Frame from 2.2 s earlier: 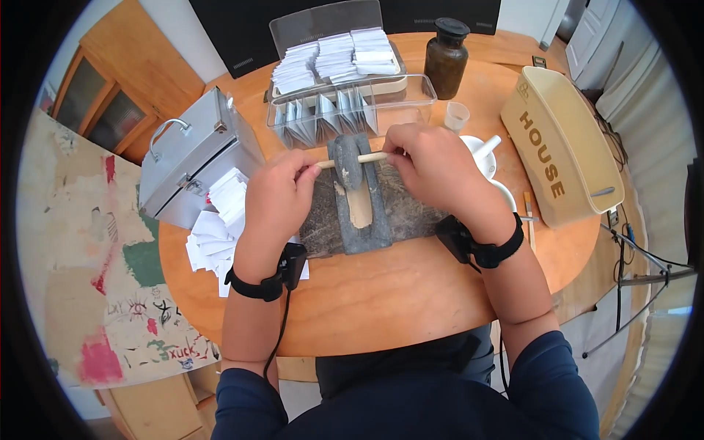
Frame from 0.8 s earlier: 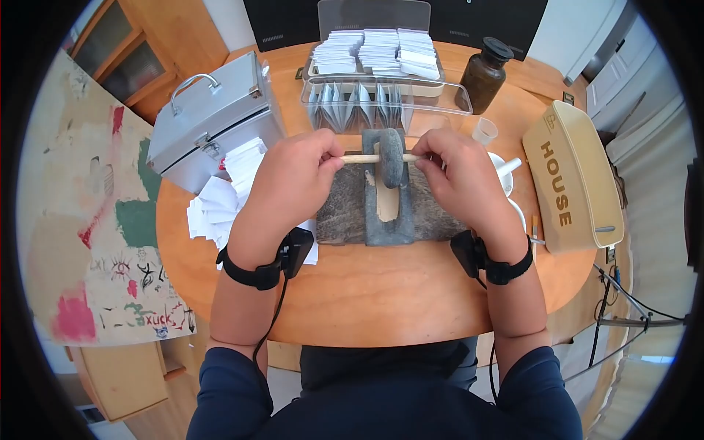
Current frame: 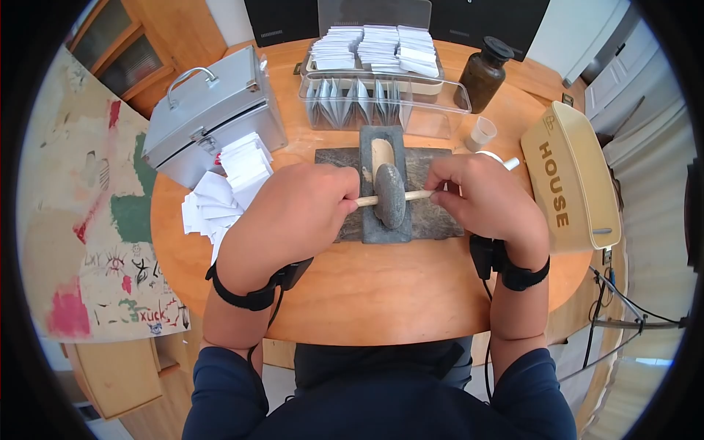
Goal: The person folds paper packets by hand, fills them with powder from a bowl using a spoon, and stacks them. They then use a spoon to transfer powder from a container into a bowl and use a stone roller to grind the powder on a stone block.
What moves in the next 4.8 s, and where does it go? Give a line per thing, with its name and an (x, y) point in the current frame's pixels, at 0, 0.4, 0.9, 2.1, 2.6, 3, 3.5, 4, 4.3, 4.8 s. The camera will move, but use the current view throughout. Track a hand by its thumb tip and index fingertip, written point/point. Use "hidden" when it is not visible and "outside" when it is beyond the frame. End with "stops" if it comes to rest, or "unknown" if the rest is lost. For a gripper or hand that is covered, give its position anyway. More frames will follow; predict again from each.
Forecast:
stone roller wheel with wooden axle: (389, 197) (386, 158) (389, 192) (388, 170) (386, 162) (390, 196) (386, 175) (382, 161) (389, 196) (387, 179)
left hand: (347, 201)/(343, 198) (348, 159)/(343, 158) (348, 191)/(343, 190) (349, 167)/(347, 163) (350, 163)/(344, 165) (346, 195)/(341, 197) (344, 171)/(336, 173) (343, 159)/(337, 161) (344, 193)/(335, 197) (347, 175)/(337, 178)
right hand: (438, 194)/(438, 188) (435, 162)/(434, 160) (444, 194)/(441, 193) (438, 173)/(435, 169) (437, 167)/(438, 166) (444, 195)/(441, 193) (436, 178)/(434, 177) (432, 166)/(430, 166) (443, 196)/(440, 197) (439, 179)/(438, 181)

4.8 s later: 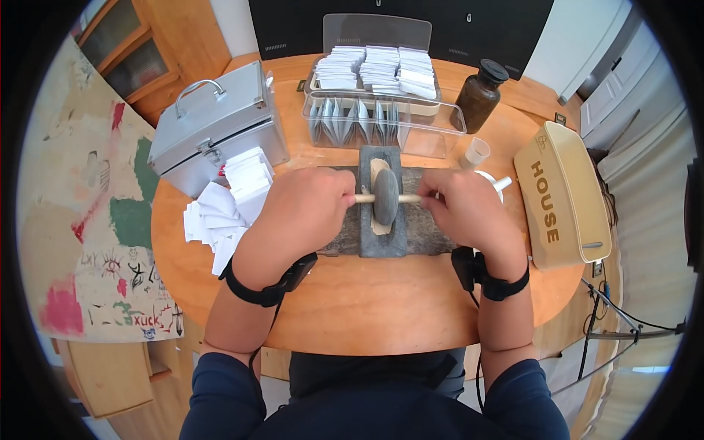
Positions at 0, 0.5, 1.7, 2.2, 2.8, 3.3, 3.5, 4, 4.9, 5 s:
stone roller wheel with wooden axle: (385, 197) (384, 181) (384, 186) (385, 201) (385, 206) (387, 210) (384, 201) (386, 212) (387, 190) (384, 203)
left hand: (348, 192)/(338, 195) (347, 181)/(342, 182) (347, 187)/(341, 186) (348, 203)/(341, 203) (345, 210)/(339, 210) (348, 211)/(341, 209) (348, 204)/(341, 203) (346, 214)/(338, 215) (348, 192)/(342, 193) (344, 197)/(338, 197)

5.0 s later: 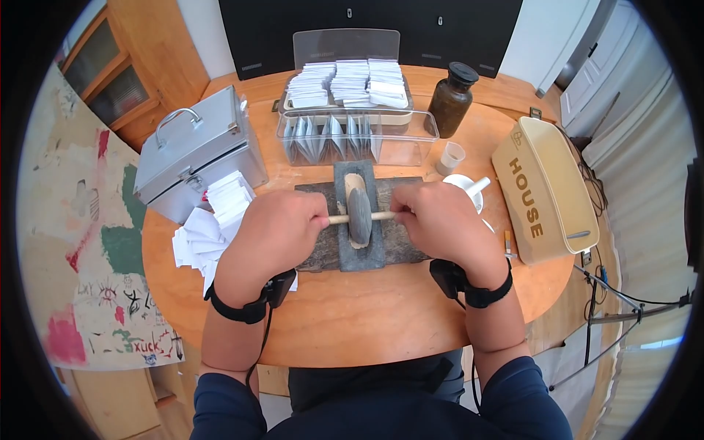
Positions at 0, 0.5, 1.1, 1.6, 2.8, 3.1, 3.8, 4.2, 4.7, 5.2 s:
left hand: (319, 215)/(314, 215) (322, 215)/(316, 214) (320, 225)/(313, 227) (320, 229)/(313, 232) (322, 214)/(316, 217) (317, 227)/(311, 230) (319, 211)/(314, 212) (319, 207)/(314, 209) (322, 211)/(316, 210) (319, 214)/(314, 212)
right hand: (407, 214)/(407, 214) (401, 206)/(401, 205) (406, 215)/(406, 216) (404, 217)/(404, 218) (400, 210)/(401, 209) (403, 216)/(403, 215) (405, 204)/(404, 203) (401, 204)/(403, 203) (400, 209)/(401, 205) (395, 204)/(396, 198)

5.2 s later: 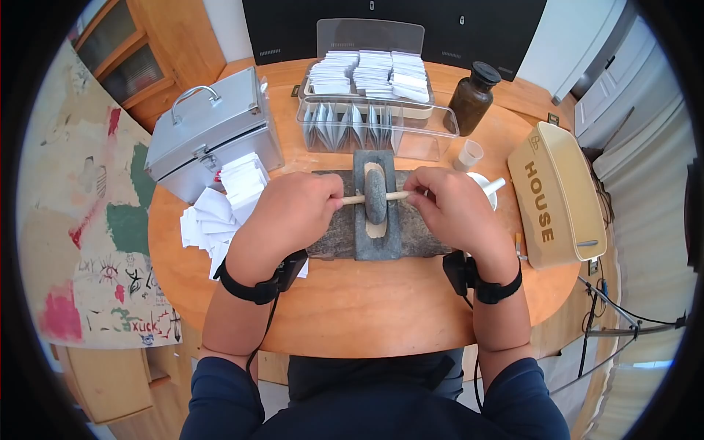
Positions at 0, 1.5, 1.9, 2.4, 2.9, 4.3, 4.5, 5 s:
stone roller wheel with wooden axle: (375, 197) (377, 195) (378, 190) (325, 203) (326, 211) stops
left hand: (338, 201)/(332, 198) (320, 208)/(320, 199) (322, 200)/(319, 198) (301, 213)/(308, 209) (305, 225)/(300, 219) (356, 302)/(350, 272) (367, 278)/(368, 270) (370, 274)/(361, 262)
right hand: (415, 196)/(416, 190) (411, 202)/(410, 193) (407, 192)/(406, 191) (368, 177)/(367, 173) (338, 182)/(335, 180) (455, 304)/(456, 298) (456, 301)/(455, 295) (497, 310)/(500, 310)

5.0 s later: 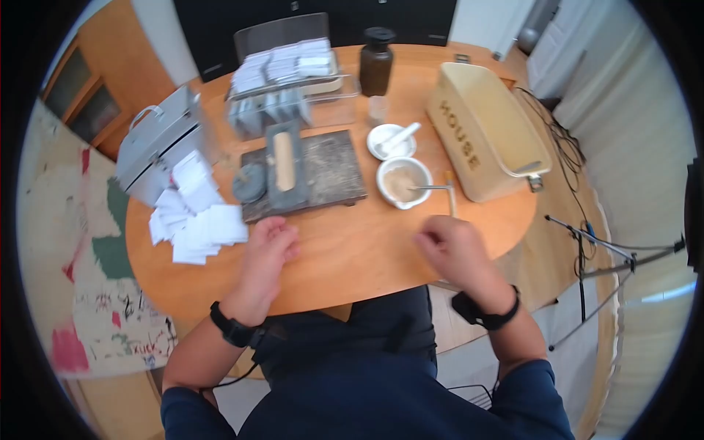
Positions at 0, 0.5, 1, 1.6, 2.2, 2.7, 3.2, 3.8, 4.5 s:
gray stone grinding trough: (285, 165) (285, 165) (286, 165) (287, 174) (302, 179) (314, 184) (358, 175) (372, 178) (376, 174)
left hand: (288, 222)/(284, 217) (312, 203)/(259, 189) (312, 186)/(263, 185) (303, 198)/(262, 190) (313, 210)/(274, 187) (313, 216)/(279, 186) (345, 209)/(324, 164) (361, 207)/(338, 161) (364, 199)/(343, 150)
right hand: (420, 237)/(426, 237) (448, 221)/(456, 225) (456, 231)/(463, 237) (453, 224)/(458, 228) (443, 221)/(449, 222) (448, 189)/(448, 175) (460, 210)/(466, 203) (463, 212)/(464, 214) (436, 183)/(436, 186)

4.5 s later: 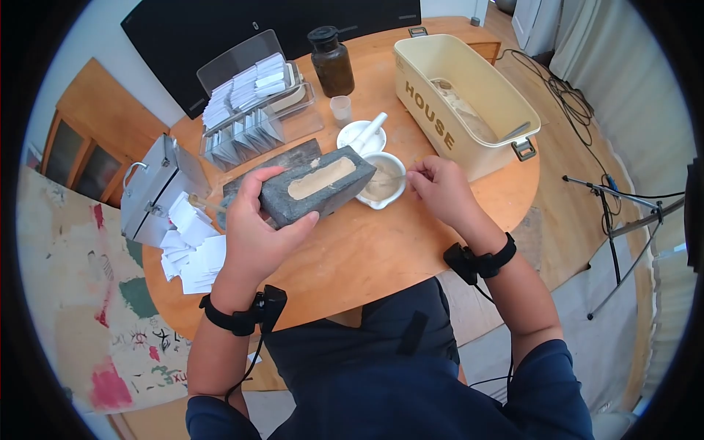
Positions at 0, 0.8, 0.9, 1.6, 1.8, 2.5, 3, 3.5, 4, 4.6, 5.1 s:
gray stone grinding trough: (320, 185) (318, 183) (320, 182) (326, 182) (323, 182) (328, 172) (342, 166) (337, 168) stops
metal spoon: (400, 175) (399, 158) (383, 159) (374, 167) (383, 163) (387, 158) (370, 156) (360, 168) (355, 167) (372, 165) (388, 168)
left hand: (312, 214)/(283, 169) (311, 206)/(289, 158) (310, 205)/(290, 156) (317, 205)/(296, 158) (315, 204)/(295, 160) (316, 199)/(307, 144) (326, 196)/(330, 138) (319, 202)/(321, 142) (326, 201)/(324, 143) (321, 203)/(327, 142) (319, 205)/(328, 145)
right hand: (408, 174)/(411, 176) (429, 158)/(419, 152) (417, 156)/(406, 151) (397, 160)/(390, 160) (406, 155)/(399, 156) (415, 152)/(407, 150) (404, 151)/(396, 147) (397, 159)/(388, 157) (396, 162)/(387, 158) (415, 162)/(404, 158) (416, 165)/(409, 163)

